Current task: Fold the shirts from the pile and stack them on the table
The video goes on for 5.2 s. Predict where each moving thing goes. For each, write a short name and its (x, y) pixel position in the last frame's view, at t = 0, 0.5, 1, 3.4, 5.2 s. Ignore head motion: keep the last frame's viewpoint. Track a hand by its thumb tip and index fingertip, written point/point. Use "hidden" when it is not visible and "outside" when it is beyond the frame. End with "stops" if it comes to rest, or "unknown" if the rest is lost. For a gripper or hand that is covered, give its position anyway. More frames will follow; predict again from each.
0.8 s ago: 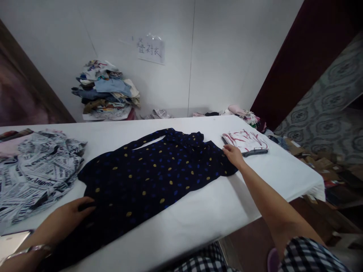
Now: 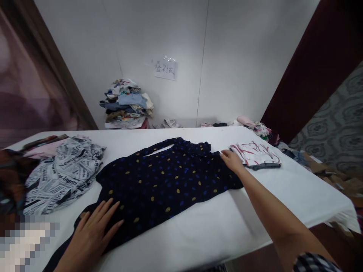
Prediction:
navy shirt with yellow and blue dots: (162, 185) (161, 185) (154, 192) (158, 186) (159, 190)
left hand: (113, 226)/(121, 216) (118, 217)/(119, 204) (151, 207)/(162, 206) unknown
right hand: (221, 155)/(220, 152) (210, 134)/(209, 134) (165, 257)/(164, 224) (234, 176)/(230, 173) (226, 169)/(225, 171)

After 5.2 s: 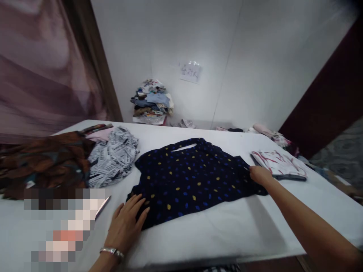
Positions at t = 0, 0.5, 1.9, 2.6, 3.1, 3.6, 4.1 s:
navy shirt with yellow and blue dots: (187, 181) (195, 183) (192, 186) (192, 179) (197, 184) (190, 187) (189, 186)
left hand: (144, 209)/(145, 199) (152, 154)/(151, 152) (150, 160)/(151, 158) (141, 157)/(142, 157) (139, 186)/(144, 187) (138, 184)/(142, 182) (131, 187)/(137, 182)
right hand: (249, 172)/(248, 174) (225, 181)/(224, 172) unknown

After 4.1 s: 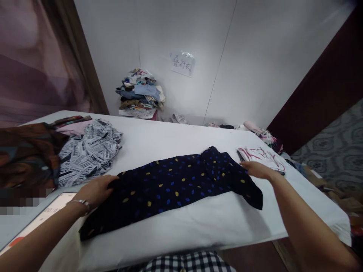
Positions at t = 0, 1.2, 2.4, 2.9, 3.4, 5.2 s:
navy shirt with yellow and blue dots: (173, 184) (170, 188) (182, 181) (182, 180) (176, 182) (174, 182)
left hand: (110, 185)/(118, 180) (134, 169)/(132, 167) (133, 170)/(131, 169) (151, 172)/(155, 171) (126, 182)/(135, 174) (200, 244)/(197, 239)
right hand: (242, 167)/(233, 160) (213, 148)/(214, 146) (241, 168)/(240, 167) (216, 171)/(214, 170) (231, 179)/(229, 176) (225, 154)/(226, 150)

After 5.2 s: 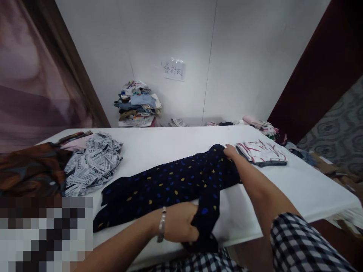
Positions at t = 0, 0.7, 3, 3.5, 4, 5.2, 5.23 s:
navy shirt with yellow and blue dots: (173, 184) (179, 185) (173, 187) (183, 181) (199, 176) (202, 177) (203, 177)
left hand: (197, 238)/(193, 233) (140, 167)/(137, 173) unknown
right hand: (223, 151)/(224, 147) (223, 148)/(221, 146) (227, 150)/(228, 147) (212, 154)/(214, 151) (190, 181)/(190, 172) (169, 202)/(166, 189) (169, 202)/(167, 189)

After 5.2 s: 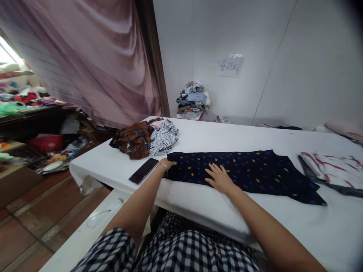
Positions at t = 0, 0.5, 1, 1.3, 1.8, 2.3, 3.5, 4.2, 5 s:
navy shirt with yellow and blue dots: (241, 172) (248, 171) (253, 171) (252, 171) (253, 171) (251, 171) (253, 173) (252, 175) (249, 175)
left hand: (176, 164)/(171, 163) (196, 147)/(191, 148) (200, 156)/(196, 160) (205, 157)/(202, 161) (203, 149)/(201, 153) (200, 144)/(198, 148) (229, 159)/(228, 158) (247, 158)/(247, 155) (241, 159)/(239, 156)
right hand: (206, 179)/(205, 170) (224, 166)/(220, 162) (226, 165)/(223, 156) (218, 177)/(215, 169) (211, 181)/(207, 169) (210, 187)/(205, 176) (268, 152)/(265, 152) (253, 195)/(253, 183) (255, 191)/(257, 198)

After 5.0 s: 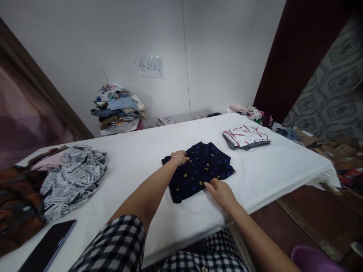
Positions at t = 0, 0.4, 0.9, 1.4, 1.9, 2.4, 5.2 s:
navy shirt with yellow and blue dots: (199, 170) (198, 169) (199, 170) (188, 157) (180, 188) (180, 187) hidden
left hand: (189, 158)/(187, 155) (188, 153)/(186, 152) (192, 156)/(190, 148) (181, 137)/(179, 128) (151, 213)/(157, 195) (160, 189)/(162, 192) (80, 197)/(69, 192)
right hand: (206, 184)/(210, 188) (209, 177)/(212, 183) (213, 180)/(210, 183) (202, 161)/(207, 164) (207, 199)/(204, 200) (201, 207)/(196, 215) unknown

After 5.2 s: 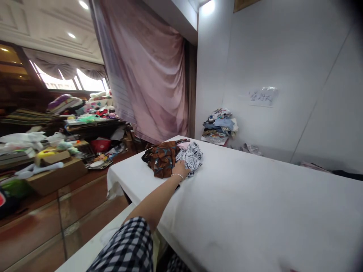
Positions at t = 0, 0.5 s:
black and white newsprint shirt: (191, 157) (189, 148)
left hand: (190, 170)/(187, 164) (195, 141)/(198, 139)

